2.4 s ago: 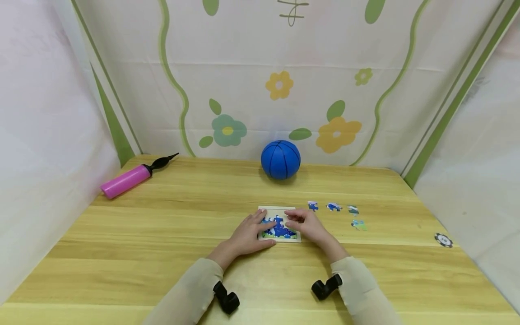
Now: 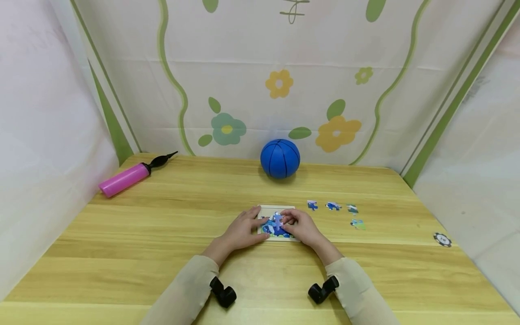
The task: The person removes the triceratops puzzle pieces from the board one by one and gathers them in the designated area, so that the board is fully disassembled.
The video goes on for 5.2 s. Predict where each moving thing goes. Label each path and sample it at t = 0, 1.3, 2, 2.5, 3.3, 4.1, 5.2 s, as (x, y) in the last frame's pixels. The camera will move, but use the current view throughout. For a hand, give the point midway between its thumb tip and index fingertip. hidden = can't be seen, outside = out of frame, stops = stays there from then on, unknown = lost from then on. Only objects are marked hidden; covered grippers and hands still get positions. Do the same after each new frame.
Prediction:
blue center puzzle piece: (277, 219) (307, 207) (344, 215) (339, 220) (339, 220) hidden (339, 220)
right hand: (281, 222) (311, 209) (350, 217) (346, 220) (346, 219) (319, 204) (271, 221)

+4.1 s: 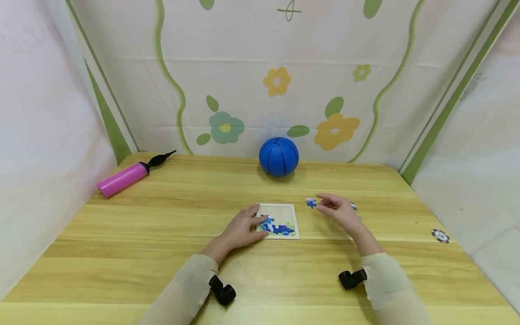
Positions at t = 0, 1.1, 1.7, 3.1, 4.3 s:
light blue and white puzzle piece: (268, 220) (268, 220) (267, 219) (266, 219) (318, 206)
right hand: (318, 202) (270, 219) (269, 221) (269, 221) (323, 208)

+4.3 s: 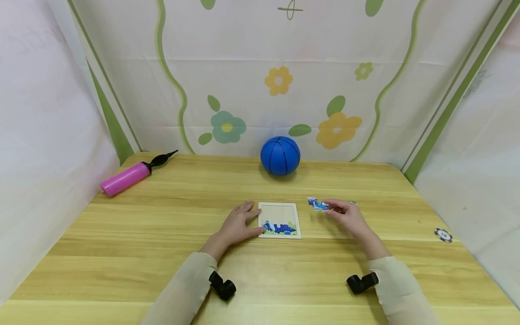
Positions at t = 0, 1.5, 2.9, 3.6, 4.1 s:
right hand: (325, 207) (322, 217) (292, 234) stops

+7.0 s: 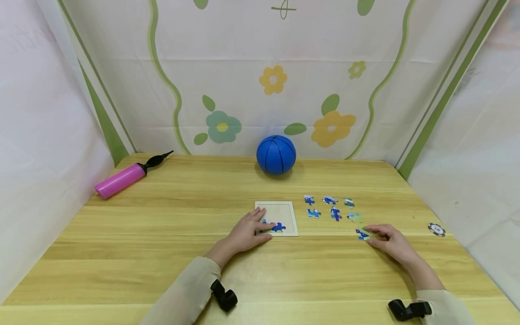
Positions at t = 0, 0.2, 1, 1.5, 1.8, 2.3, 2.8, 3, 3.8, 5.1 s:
right hand: (369, 234) (371, 231) (326, 211) (291, 213) (284, 219) (279, 228) stops

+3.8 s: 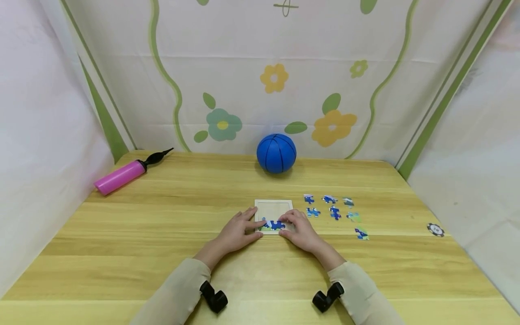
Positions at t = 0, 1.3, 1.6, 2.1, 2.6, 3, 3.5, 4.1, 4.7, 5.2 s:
wide dark blue puzzle piece: (276, 226) (276, 226) (276, 225) (276, 226) (276, 225) (275, 222) (309, 212) (346, 222) (342, 231) (341, 231)
right hand: (278, 229) (278, 229) (278, 227) (278, 227) (278, 228) (279, 225) (315, 213) (353, 224) (348, 232) (347, 232)

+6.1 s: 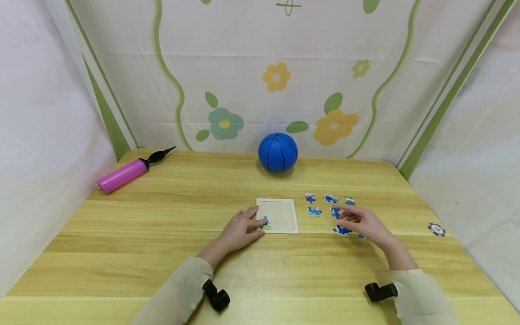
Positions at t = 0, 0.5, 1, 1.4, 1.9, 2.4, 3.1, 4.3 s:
green, blue and white corner puzzle piece: (266, 223) (266, 223) (266, 223) (266, 223) (265, 224) (265, 223) (266, 223) (310, 214)
right hand: (339, 216) (295, 211) (273, 221) (269, 225) (269, 226) (268, 226) (266, 226) (312, 215)

